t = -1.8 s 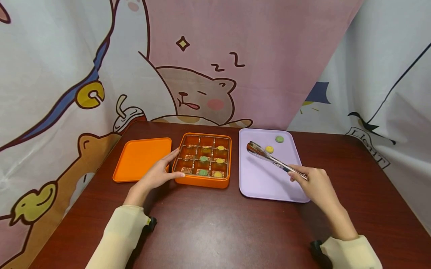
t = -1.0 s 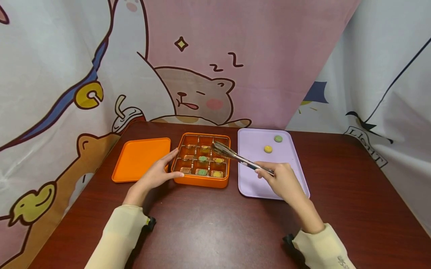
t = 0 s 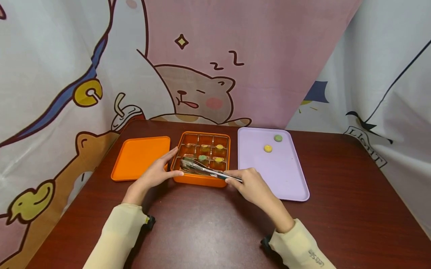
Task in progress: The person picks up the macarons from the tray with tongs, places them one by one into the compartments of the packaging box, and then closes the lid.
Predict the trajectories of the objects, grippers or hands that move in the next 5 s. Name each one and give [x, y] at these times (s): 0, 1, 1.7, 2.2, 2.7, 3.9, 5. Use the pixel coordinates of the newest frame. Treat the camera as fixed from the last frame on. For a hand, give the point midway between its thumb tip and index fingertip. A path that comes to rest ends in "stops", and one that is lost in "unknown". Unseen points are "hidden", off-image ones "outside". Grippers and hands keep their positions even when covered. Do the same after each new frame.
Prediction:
metal tongs: [211, 172] [223, 164] [256, 153] [271, 151] [279, 152] [286, 160] [284, 160]
right hand: [229, 177] [242, 173] [272, 161] [286, 160] [295, 161] [301, 169] [300, 169]

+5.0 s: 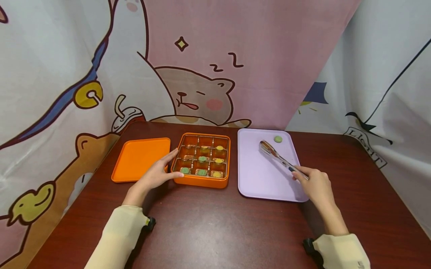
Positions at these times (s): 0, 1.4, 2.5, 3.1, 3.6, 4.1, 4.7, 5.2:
metal tongs: [284, 161] [247, 156] [215, 161] [215, 161] [224, 157] [245, 149] [273, 144] [290, 145]
yellow macaron: [265, 147] [225, 140] [191, 150] [188, 158] stops
right hand: [300, 170] [261, 163] [230, 167] [231, 168] [239, 164] [259, 157] [287, 153] [302, 154]

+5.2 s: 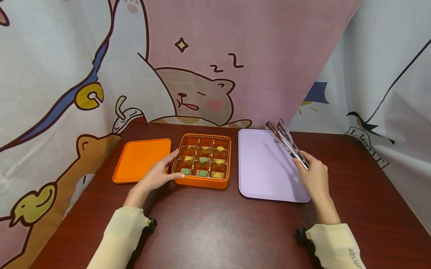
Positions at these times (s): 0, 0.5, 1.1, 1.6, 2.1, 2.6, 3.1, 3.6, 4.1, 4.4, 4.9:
metal tongs: [291, 145] [294, 151] [289, 153] [280, 148] [255, 144] [224, 146] [215, 150] [218, 150] [260, 151] [288, 159] [310, 175]
green macaron: [278, 140] [278, 140] [277, 140] [264, 133] [237, 129] [203, 131] [195, 138] [192, 148] stops
right hand: [303, 154] [306, 159] [303, 162] [293, 158] [269, 153] [238, 153] [228, 156] [232, 157] [275, 159] [304, 169] [331, 186]

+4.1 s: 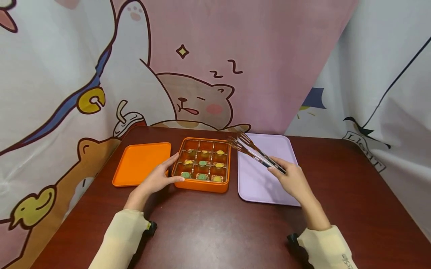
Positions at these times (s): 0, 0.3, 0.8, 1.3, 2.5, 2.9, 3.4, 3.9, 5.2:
metal tongs: [259, 155] [287, 163] [309, 179] [310, 182] stops
orange box lid: [142, 164] [142, 164] [142, 164] [142, 164] [142, 164] [143, 166] [142, 165] [133, 168] [197, 145]
left hand: [185, 165] [186, 165] [186, 165] [186, 165] [124, 170] [125, 180] [123, 179] [105, 177] [172, 138]
right hand: [274, 162] [302, 172] [329, 189] [323, 182] [155, 177] [165, 180] [166, 177] [162, 176] [229, 141]

